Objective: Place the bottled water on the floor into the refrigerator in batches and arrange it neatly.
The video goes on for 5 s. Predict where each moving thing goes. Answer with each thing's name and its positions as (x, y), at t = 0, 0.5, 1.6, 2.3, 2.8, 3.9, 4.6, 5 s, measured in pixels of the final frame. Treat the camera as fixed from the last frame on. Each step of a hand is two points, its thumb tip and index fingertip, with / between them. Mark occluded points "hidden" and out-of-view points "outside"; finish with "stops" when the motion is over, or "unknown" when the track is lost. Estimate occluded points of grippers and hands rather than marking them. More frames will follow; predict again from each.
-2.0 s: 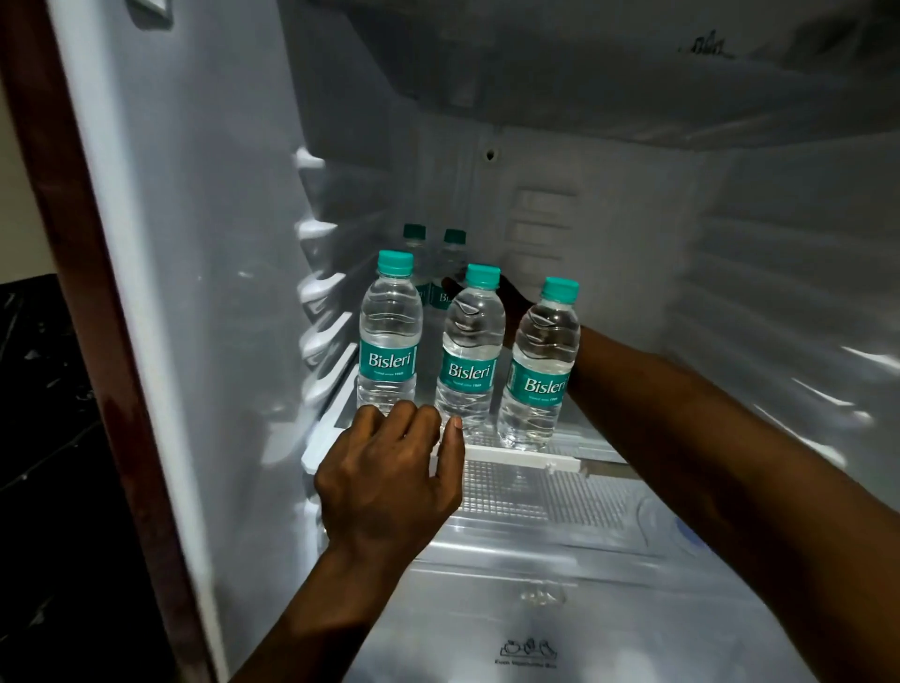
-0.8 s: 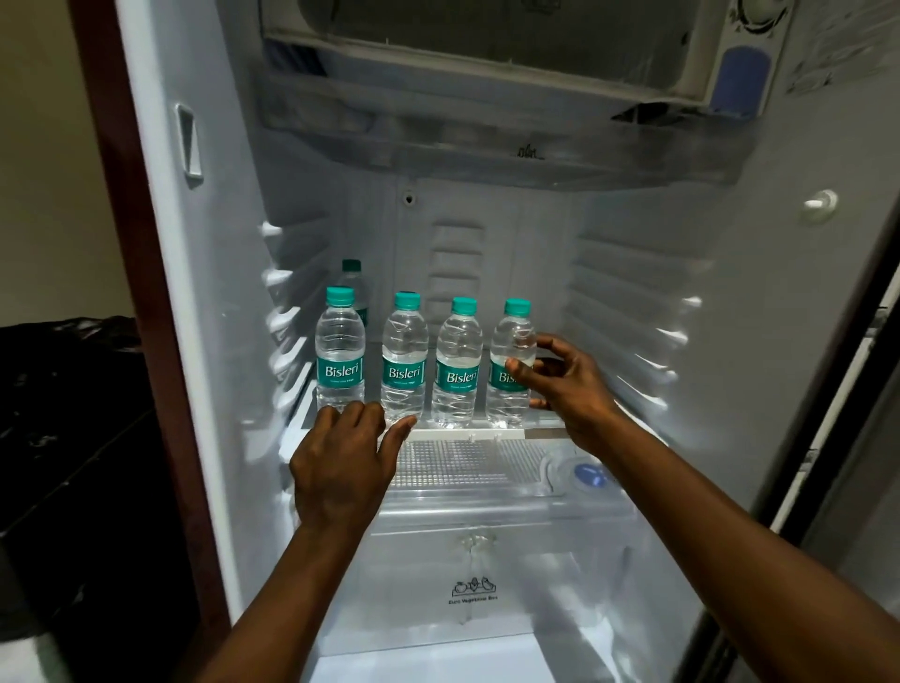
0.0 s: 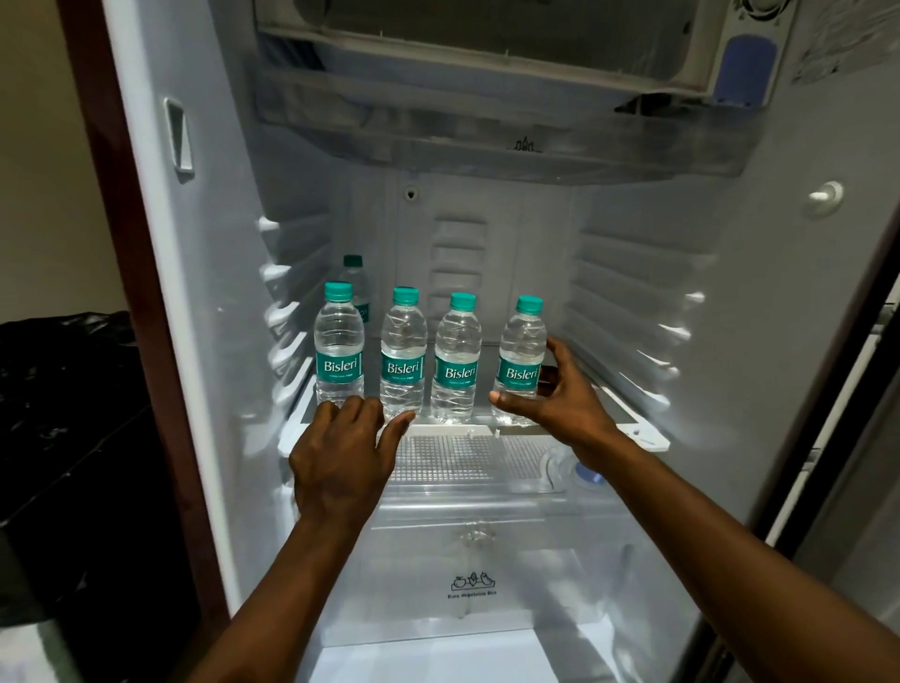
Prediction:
small Bisleri water bottle with teal cap: (354, 289) (354, 289) (354, 289) (354, 289) (349, 274) (558, 281) (591, 362) (588, 361)
left hand: (405, 419)/(377, 429) (463, 418)/(435, 393) (442, 405)/(426, 393) (391, 399)/(375, 424) (382, 397)/(367, 424) (383, 438)/(377, 432) (390, 513)/(371, 430) (395, 502)/(373, 417)
right hand: (494, 395)/(530, 340) (495, 409)/(515, 359) (517, 344)/(578, 280) (350, 258)/(345, 219) (347, 279)/(339, 258) (563, 239)/(556, 223) (608, 325)/(592, 302) (571, 376)/(599, 331)

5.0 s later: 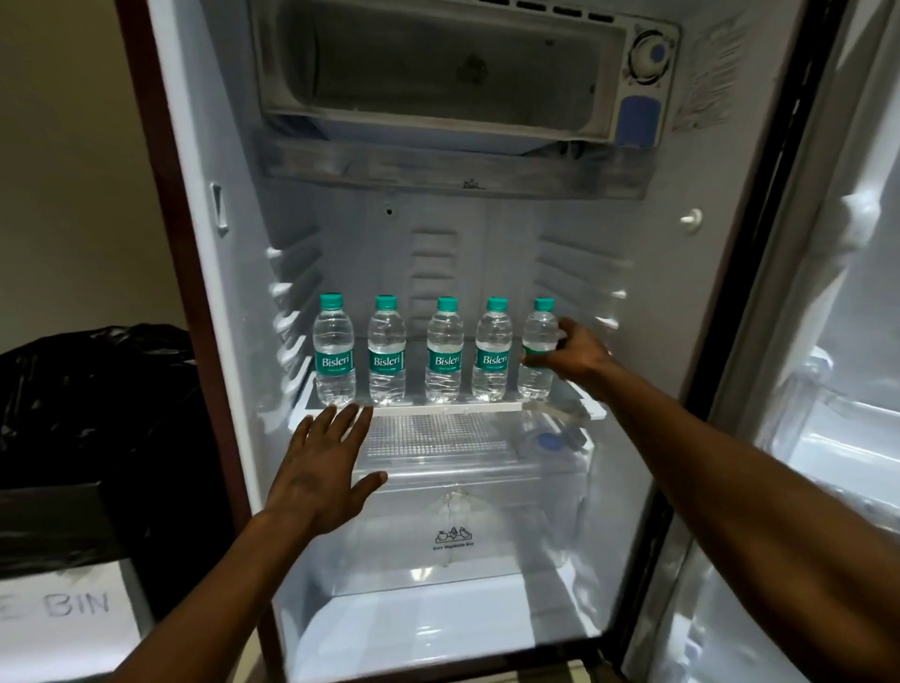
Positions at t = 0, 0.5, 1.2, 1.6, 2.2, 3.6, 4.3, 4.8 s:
small Bisleri water bottle with teal cap: (537, 349) (527, 368) stops
small Bisleri water bottle with teal cap: hidden hidden hidden outside outside (216, 600) (438, 238) (363, 221)
left hand: (384, 466)/(364, 402) (386, 460)/(361, 400) (157, 629)/(137, 588) outside outside (223, 484)/(208, 446) (331, 282)/(325, 254) (334, 359)/(323, 320)
right hand: (524, 362)/(549, 324) (523, 371)/(566, 334) (173, 596)/(178, 525) outside outside (262, 584)/(254, 530) (421, 267)/(446, 223) (355, 253)/(366, 185)

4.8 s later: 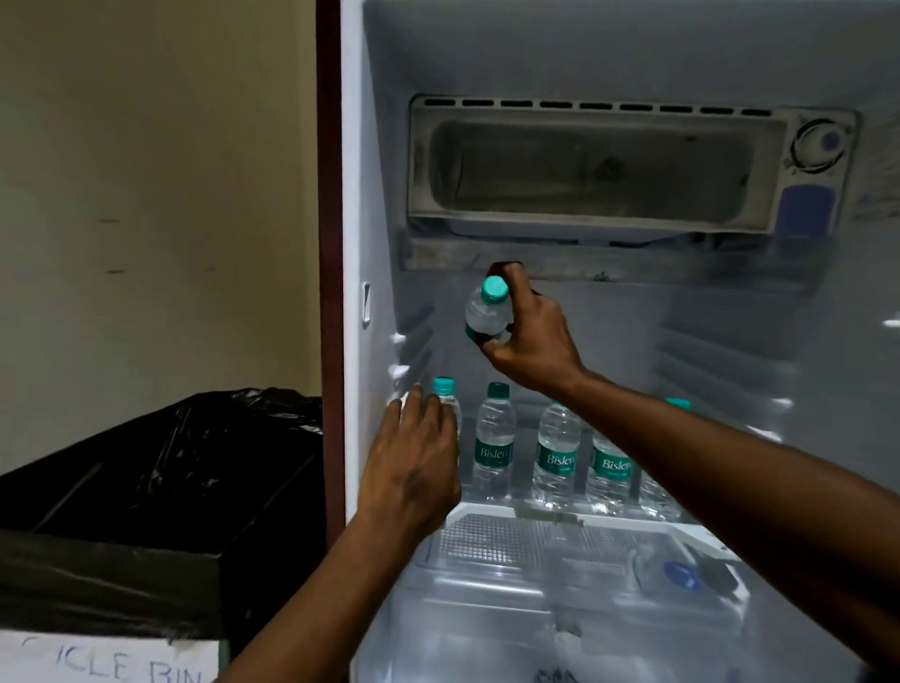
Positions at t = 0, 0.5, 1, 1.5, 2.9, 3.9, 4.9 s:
small Bisleri water bottle with teal cap: (488, 313) (471, 345) (459, 380) (454, 370) (456, 383) stops
left hand: (444, 449)/(436, 405) (466, 437)/(442, 384) (466, 443)/(434, 394) (466, 448)/(436, 398) outside outside outside
right hand: (474, 341)/(491, 277) (465, 351)/(473, 304) (455, 381)/(458, 358) (454, 381)/(455, 353) outside outside outside

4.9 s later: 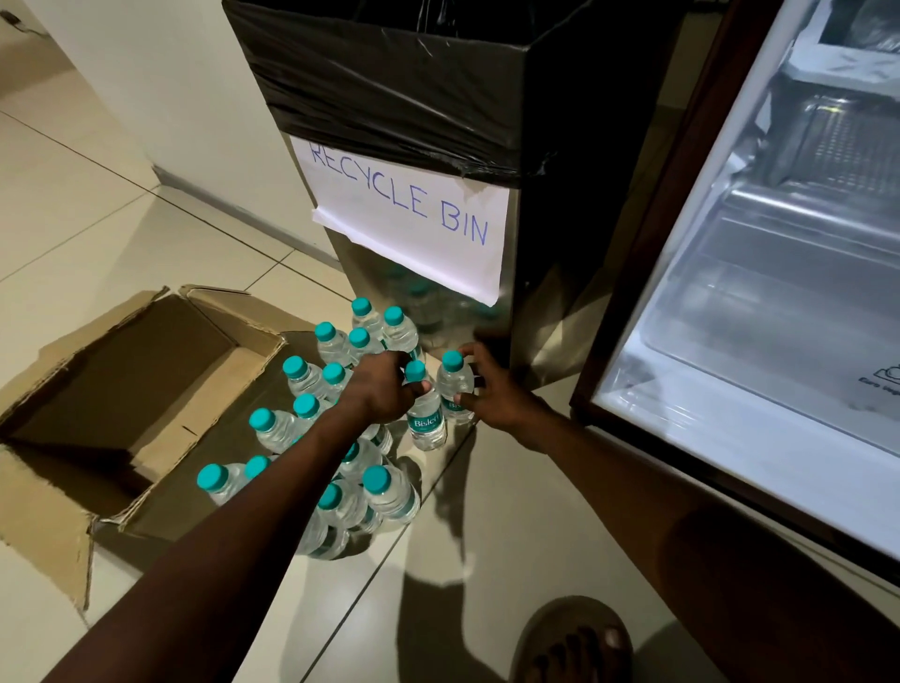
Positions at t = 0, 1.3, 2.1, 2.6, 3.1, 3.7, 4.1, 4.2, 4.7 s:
small Bisleri water bottle with teal cap: (423, 407) (484, 384) (733, 209) hidden hidden hidden hidden hidden outside
small Bisleri water bottle with teal cap: (456, 386) (543, 355) outside hidden hidden hidden hidden hidden outside
left hand: (427, 383)/(412, 368) (475, 295)/(515, 324) (776, 193)/(794, 75) unknown
right hand: (453, 400)/(455, 356) (557, 320)/(523, 324) outside unknown

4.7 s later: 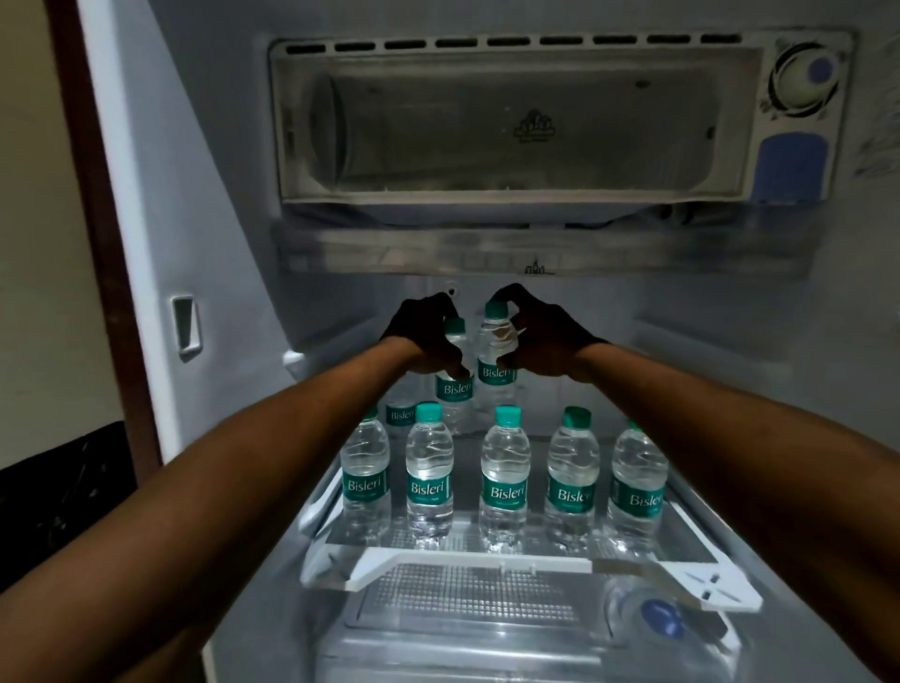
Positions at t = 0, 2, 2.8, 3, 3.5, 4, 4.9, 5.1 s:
small Bisleri water bottle with teal cap: (454, 375) (438, 394) (429, 391) stops
small Bisleri water bottle with teal cap: (495, 360) (476, 398) (463, 423) stops
left hand: (469, 372)/(454, 318) (455, 358)/(443, 328) (263, 645)/(277, 510) outside/(77, 655) outside outside outside outside
right hand: (501, 366)/(496, 307) (456, 355)/(452, 329) (281, 616)/(266, 525) outside/(95, 677) outside outside outside outside

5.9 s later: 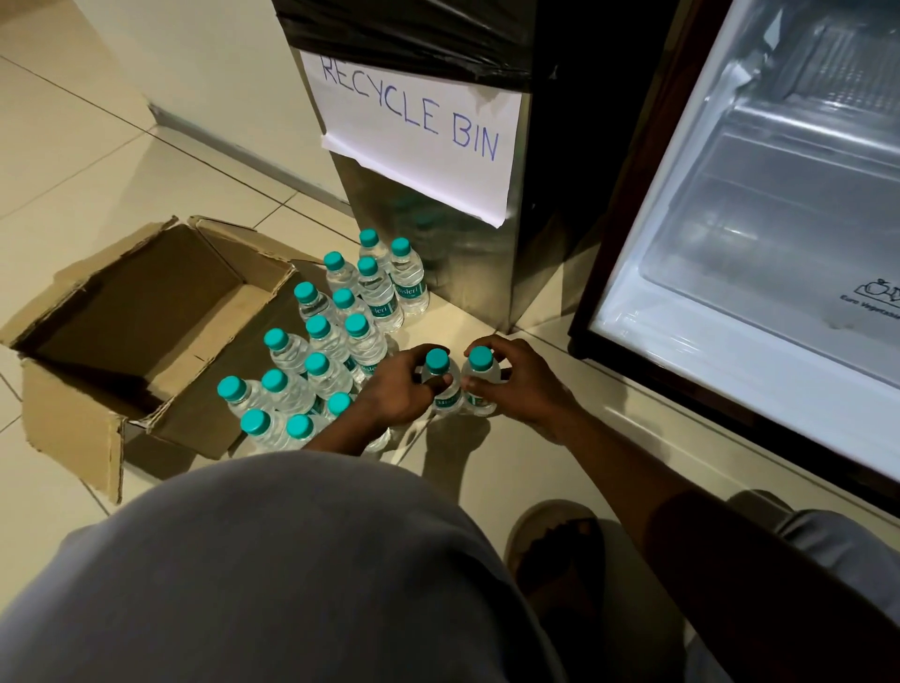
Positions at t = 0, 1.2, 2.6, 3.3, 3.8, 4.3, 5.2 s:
small Bisleri water bottle with teal cap: (443, 382) (506, 323) hidden hidden outside outside outside
small Bisleri water bottle with teal cap: (481, 380) (588, 322) hidden hidden hidden outside outside
left hand: (446, 376)/(443, 346) (513, 315)/(526, 274) unknown
right hand: (460, 381)/(471, 346) (569, 315)/(566, 280) unknown

